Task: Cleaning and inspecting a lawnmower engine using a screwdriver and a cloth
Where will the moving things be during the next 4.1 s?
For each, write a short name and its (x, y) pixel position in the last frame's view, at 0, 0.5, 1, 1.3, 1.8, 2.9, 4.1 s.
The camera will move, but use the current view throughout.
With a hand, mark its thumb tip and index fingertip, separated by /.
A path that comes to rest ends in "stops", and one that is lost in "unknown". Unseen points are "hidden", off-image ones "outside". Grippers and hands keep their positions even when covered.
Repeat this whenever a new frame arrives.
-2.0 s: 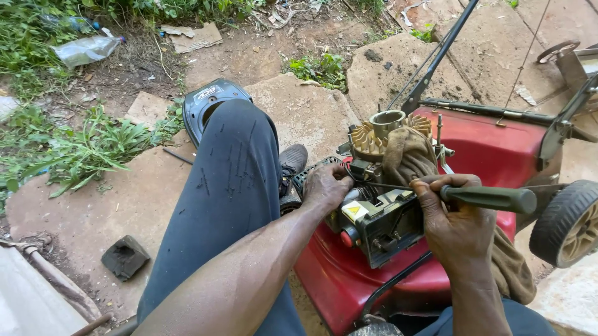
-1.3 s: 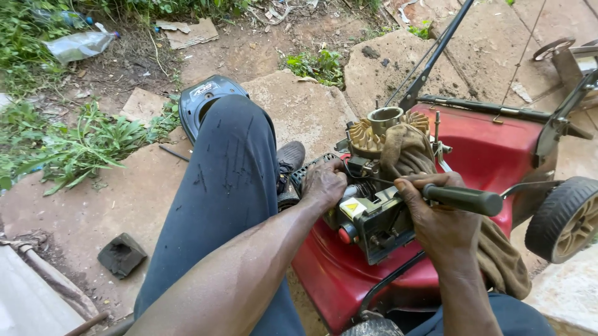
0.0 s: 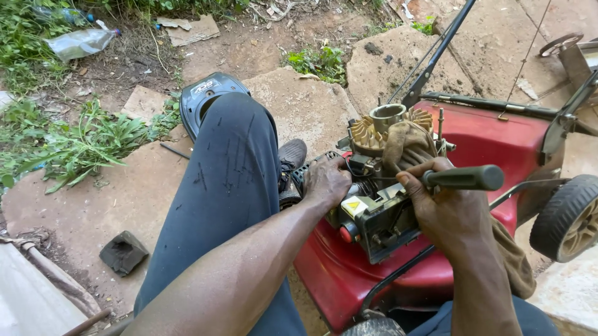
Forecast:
dark green-handled screwdriver: (430, 179) (436, 181) (458, 187) (452, 186) (459, 191) (446, 188) (436, 194)
right hand: (403, 180)/(414, 176) (431, 171)/(453, 158) (461, 161)/(515, 149) (498, 174)/(522, 168) (475, 185)/(528, 183) (482, 158)/(517, 175) (452, 175)/(500, 181)

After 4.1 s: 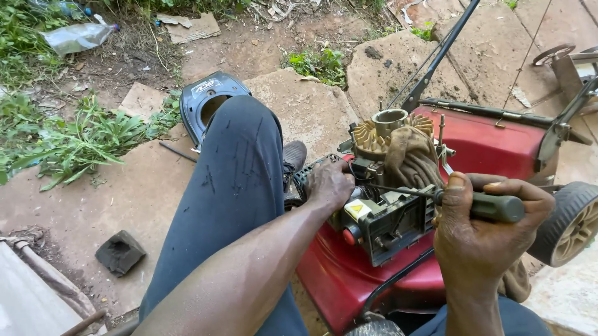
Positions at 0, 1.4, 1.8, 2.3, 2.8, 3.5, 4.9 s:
dark green-handled screwdriver: (439, 198) (426, 189) (425, 203) (448, 185) (447, 185) (442, 183) (430, 191)
right hand: (455, 180)/(503, 186) (481, 176)/(461, 207) (465, 213)/(456, 236) (545, 173)/(496, 194) (519, 165)/(495, 194) (503, 151)/(481, 188) (455, 189)/(445, 202)

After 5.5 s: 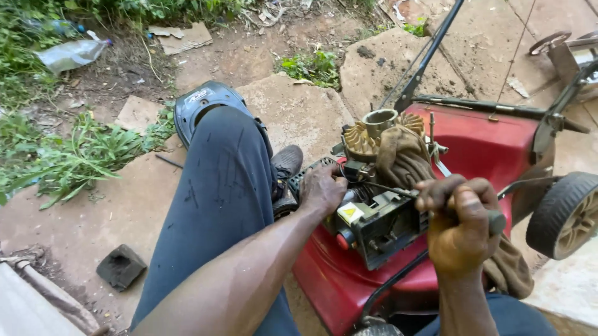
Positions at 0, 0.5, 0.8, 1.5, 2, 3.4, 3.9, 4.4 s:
dark green-handled screwdriver: (425, 198) (429, 194) (424, 191) (416, 188) (395, 200) (419, 215) (418, 215) (413, 211)
left hand: (339, 183)/(343, 167) (327, 180)/(339, 170) (328, 177)/(339, 170) (327, 179)/(342, 168) (326, 182)/(342, 167) stops
right hand: (462, 194)/(459, 204) (470, 176)/(467, 203) (464, 173)/(460, 197) (453, 174)/(449, 198) (421, 194)/(409, 206) (428, 216)/(426, 208) (426, 216)/(427, 206) (410, 214)/(410, 206)

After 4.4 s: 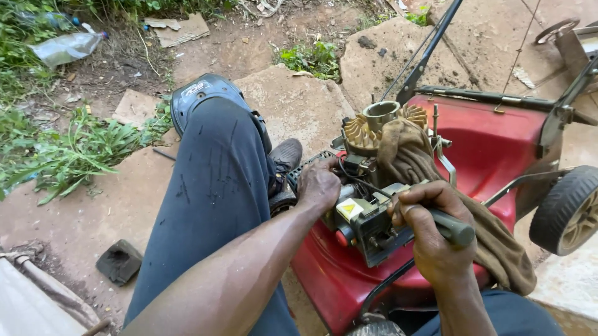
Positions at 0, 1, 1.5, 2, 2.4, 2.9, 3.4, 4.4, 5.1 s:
dark green-handled screwdriver: (411, 206) (419, 210) (473, 203) (459, 196) (464, 195) (464, 196) (457, 120) (458, 120) (452, 120)
left hand: (321, 176)/(339, 161) (334, 172)/(337, 168) stops
right hand: (408, 209)/(408, 201) (417, 208)/(418, 198) (496, 200)/(511, 189) (475, 190)/(491, 179) (489, 192)/(501, 182) (483, 192)/(500, 184) (543, 83)/(498, 70) (562, 82)/(510, 80) (547, 85)/(498, 81)

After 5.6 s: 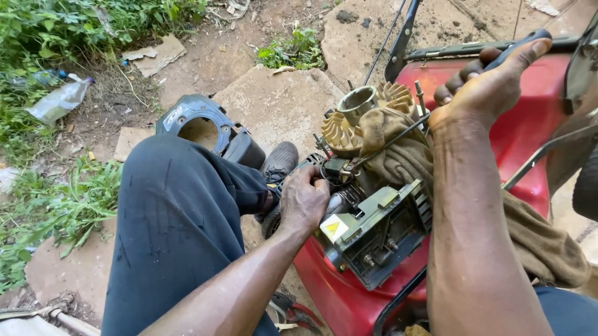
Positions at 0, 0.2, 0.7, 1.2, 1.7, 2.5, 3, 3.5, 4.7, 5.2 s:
dark green-handled screwdriver: (442, 106) (434, 104) (436, 105) (436, 100) (464, 109) (503, 127) (515, 136) (563, 162) (484, 155) (457, 142)
dirty brown cloth: (401, 156) (401, 156) (401, 156) (401, 156) (401, 156) (411, 153) (416, 157) (416, 158) (405, 156) (402, 154)
left hand: (318, 182)/(321, 179) (319, 182)/(322, 180) (318, 181)/(321, 179) (317, 182)/(321, 179) (316, 179)/(316, 175) (373, 152)/(367, 149) (369, 163)/(356, 165) (350, 136)/(349, 144) (345, 149)/(342, 149) (347, 150)/(343, 152)
right hand: (554, 53)/(492, 56) (536, 41)/(478, 50) (538, 54)/(483, 59) (539, 43)/(479, 48) outside/(531, 57) outside/(574, 103) outside/(584, 112) outside outside/(522, 141) (447, 134)/(436, 132)

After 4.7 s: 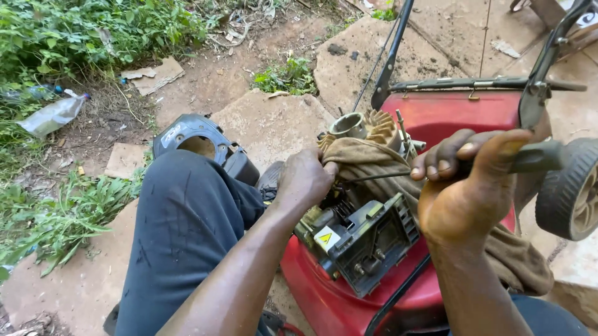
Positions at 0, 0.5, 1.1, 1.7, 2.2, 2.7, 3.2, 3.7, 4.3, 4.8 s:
dark green-handled screwdriver: (439, 170) (424, 160) (421, 187) (396, 210) (380, 205) (388, 206) (392, 211) (391, 209) (387, 201) (408, 196)
dirty brown cloth: (385, 173) (383, 171) (379, 172) (368, 174) stops
left hand: (332, 166)/(329, 166) (333, 167)/(330, 169) (336, 165)/(332, 158) (305, 211)/(309, 223) (305, 224)/(302, 220) (308, 217)/(306, 221) (315, 219)/(308, 223) (315, 220)/(309, 224) (308, 225)/(307, 225) (312, 221)/(310, 225)
right hand: (525, 146)/(468, 159) (416, 154)/(407, 152) (434, 172)/(417, 178) (387, 205)/(379, 202) (373, 197)/(364, 216) (395, 183)/(401, 211) (402, 182)/(412, 211) (402, 181)/(410, 212) (383, 179)/(370, 217) (422, 166)/(425, 204)

